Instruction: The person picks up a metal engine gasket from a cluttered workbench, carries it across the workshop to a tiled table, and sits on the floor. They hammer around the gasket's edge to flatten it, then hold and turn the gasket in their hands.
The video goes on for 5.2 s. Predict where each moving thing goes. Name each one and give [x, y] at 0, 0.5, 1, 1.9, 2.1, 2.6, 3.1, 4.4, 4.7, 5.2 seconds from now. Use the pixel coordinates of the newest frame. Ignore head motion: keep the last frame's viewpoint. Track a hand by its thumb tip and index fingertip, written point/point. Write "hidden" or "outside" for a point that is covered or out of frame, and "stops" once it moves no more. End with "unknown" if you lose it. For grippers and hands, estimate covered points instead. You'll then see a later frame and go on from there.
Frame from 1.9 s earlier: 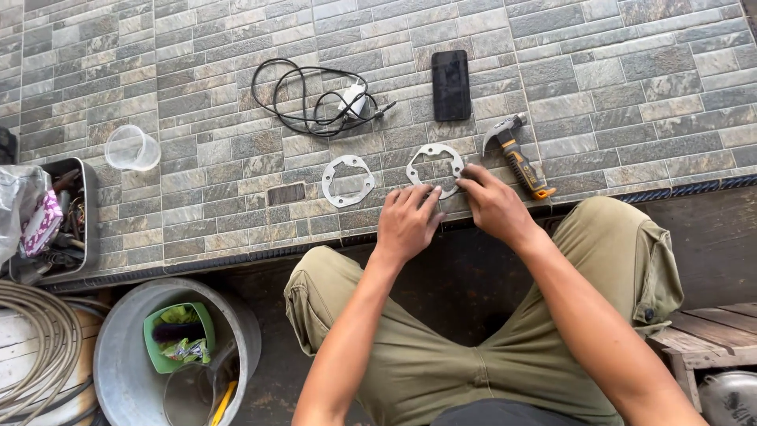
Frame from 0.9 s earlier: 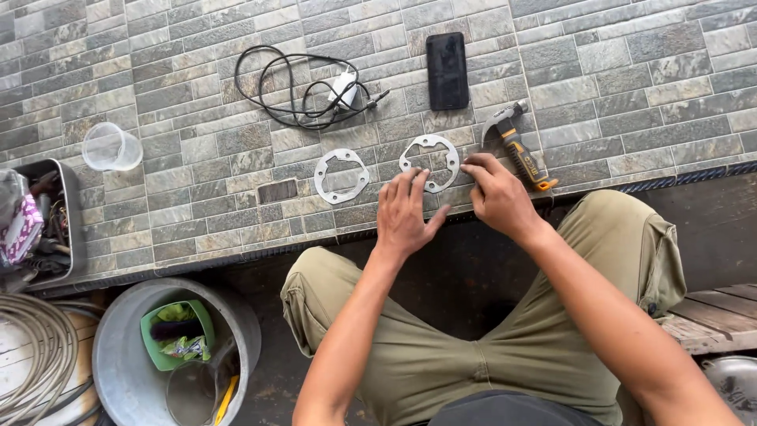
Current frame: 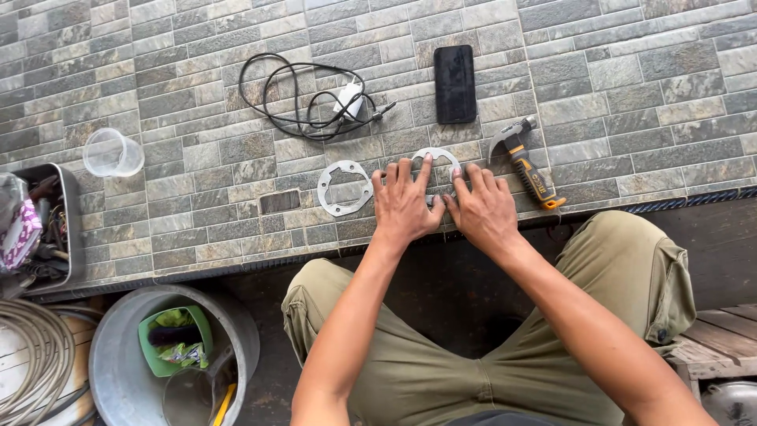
metal ring gasket: [434, 176] [443, 180] stops
black and orange claw hammer: [525, 163] [524, 166] [511, 173] [488, 167] [484, 170] [488, 174] [468, 167] [501, 191] [508, 191] [503, 200]
right hand: [445, 194]/[456, 172] [493, 173]/[510, 152] [502, 177]/[505, 162] [480, 171]/[483, 147] [476, 176]/[478, 152] [480, 180]/[481, 154] [460, 172]/[457, 145] [493, 196]/[498, 174] [501, 194]/[503, 168] [493, 203]/[495, 182]

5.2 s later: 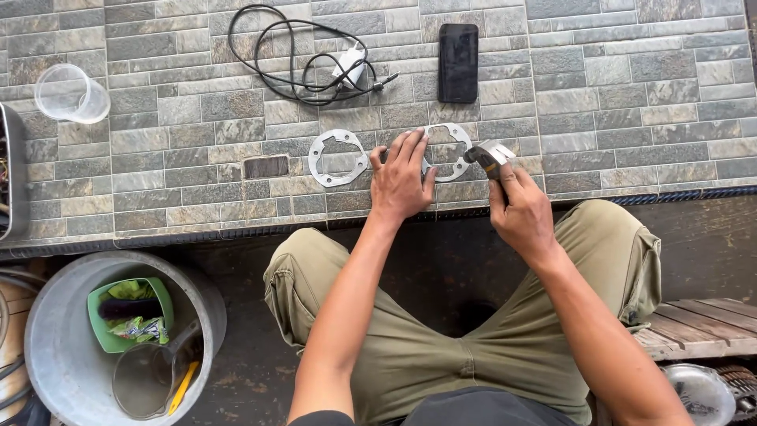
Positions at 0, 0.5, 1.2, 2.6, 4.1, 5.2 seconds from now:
metal ring gasket: [444, 153] [440, 144] [440, 141] [427, 136] stops
black and orange claw hammer: [503, 179] [488, 171] [481, 174] [491, 165] [485, 164] [483, 164]
left hand: [435, 168]/[426, 135] [431, 161]/[420, 129] [430, 158]/[420, 127] [426, 154]/[411, 123] [422, 158]/[418, 121] [422, 158]/[419, 124]
right hand: [490, 182]/[495, 162] [477, 174]/[482, 151] [473, 181]/[474, 155] [479, 171]/[480, 149] stops

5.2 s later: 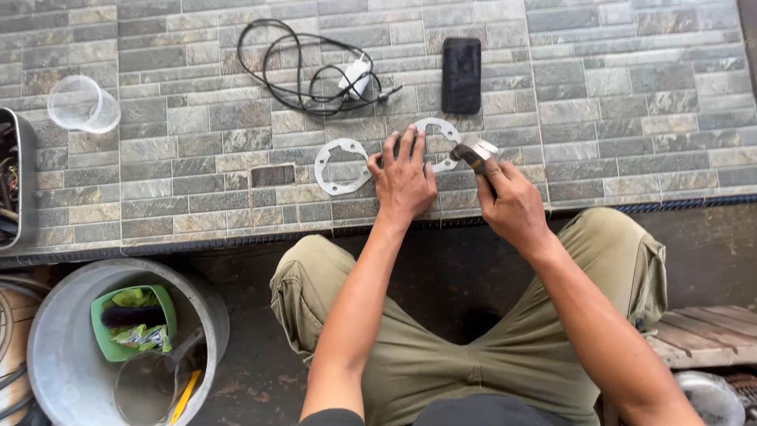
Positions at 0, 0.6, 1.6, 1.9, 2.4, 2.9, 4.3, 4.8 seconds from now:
metal ring gasket: [434, 146] [433, 146] [435, 148] [436, 148] [436, 147] [436, 145] [446, 149] [438, 172]
black and orange claw hammer: [487, 173] [494, 171] [487, 178] [480, 185] [491, 172] [479, 176] [537, 150] [545, 153]
right hand: [479, 179]/[480, 157] [486, 177]/[487, 156] [482, 182]/[480, 159] [472, 189]/[471, 165] [483, 179]/[481, 153] [472, 181]/[472, 158] [517, 159]/[517, 132] [464, 183]/[483, 158]

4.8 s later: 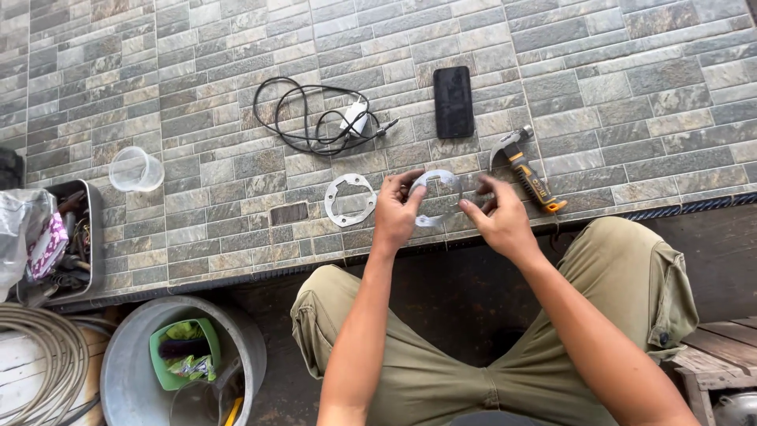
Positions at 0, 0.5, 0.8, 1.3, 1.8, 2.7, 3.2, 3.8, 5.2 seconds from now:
metal ring gasket: [435, 198] [441, 195] [452, 202] [452, 211] [454, 212] [457, 213] [446, 217] [444, 225] [435, 207]
left hand: [425, 190]/[422, 172] [426, 203]/[419, 177] [438, 217]/[436, 204] [441, 224]/[443, 216] [439, 224]/[443, 218] [422, 213]/[429, 210] [419, 216]/[426, 214] [420, 217]/[425, 220] [352, 195]/[346, 180]
right hand: [461, 206]/[479, 180] [474, 199]/[473, 193] [490, 198]/[482, 197] [482, 211]/[476, 210] [486, 216]/[480, 218] [498, 201]/[488, 204] [491, 199]/[476, 205] [471, 213]/[474, 214] [465, 217]/[465, 212]

